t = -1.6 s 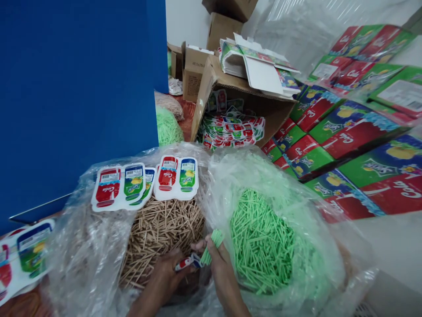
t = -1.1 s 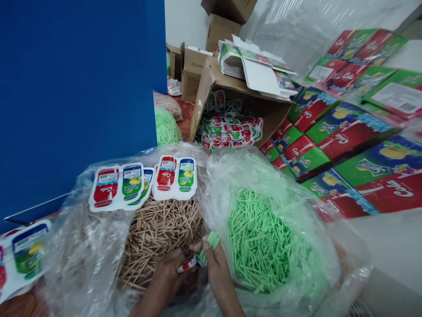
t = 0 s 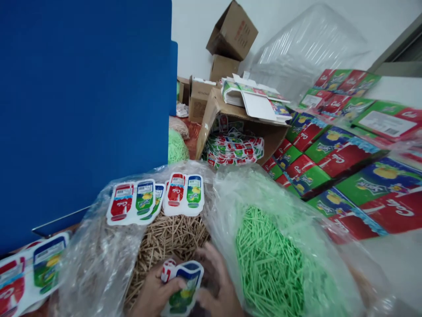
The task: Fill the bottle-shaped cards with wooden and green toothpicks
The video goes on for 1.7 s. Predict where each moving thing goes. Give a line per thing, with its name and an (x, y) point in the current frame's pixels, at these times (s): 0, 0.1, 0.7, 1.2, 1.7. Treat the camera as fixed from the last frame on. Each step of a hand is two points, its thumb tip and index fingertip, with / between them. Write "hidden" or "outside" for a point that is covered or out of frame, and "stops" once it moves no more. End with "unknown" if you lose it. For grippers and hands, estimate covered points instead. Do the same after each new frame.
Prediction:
bottle-shaped red and green card: (181, 284) (183, 268) (184, 194) stops
left hand: (188, 277)/(184, 277) (182, 257)/(182, 255) (180, 187)/(179, 185) (147, 181)/(146, 178) (119, 201)/(114, 205)
right hand: (195, 287)/(194, 252) (184, 278)/(180, 261) (188, 193)/(190, 189) (196, 197)/(194, 186) (214, 270)/(207, 264)

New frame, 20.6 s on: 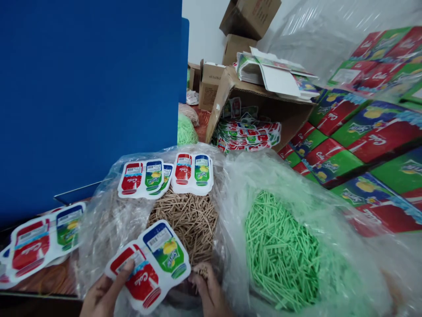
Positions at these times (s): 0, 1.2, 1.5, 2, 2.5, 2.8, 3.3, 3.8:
bottle-shaped red and green card: (150, 265) (153, 261) (155, 258) (135, 267) (135, 265) (126, 270) (148, 272) (161, 276)
bunch of wooden toothpicks: (200, 274) (205, 278) (206, 278) (221, 259) (214, 262) (209, 263) (202, 266) (205, 274)
left hand: (142, 265)/(137, 263) (149, 261)/(143, 260) (147, 259)/(142, 255) (127, 258)/(120, 260) (126, 268)/(116, 257) (114, 269)/(109, 257) (138, 251)/(140, 253) (152, 259)/(150, 268)
right hand: (201, 274)/(193, 273) (205, 279)/(193, 276) (205, 280)/(194, 277) (219, 265)/(211, 254) (205, 273)/(195, 259) (206, 275)/(193, 262) (204, 270)/(196, 258) (205, 274)/(200, 276)

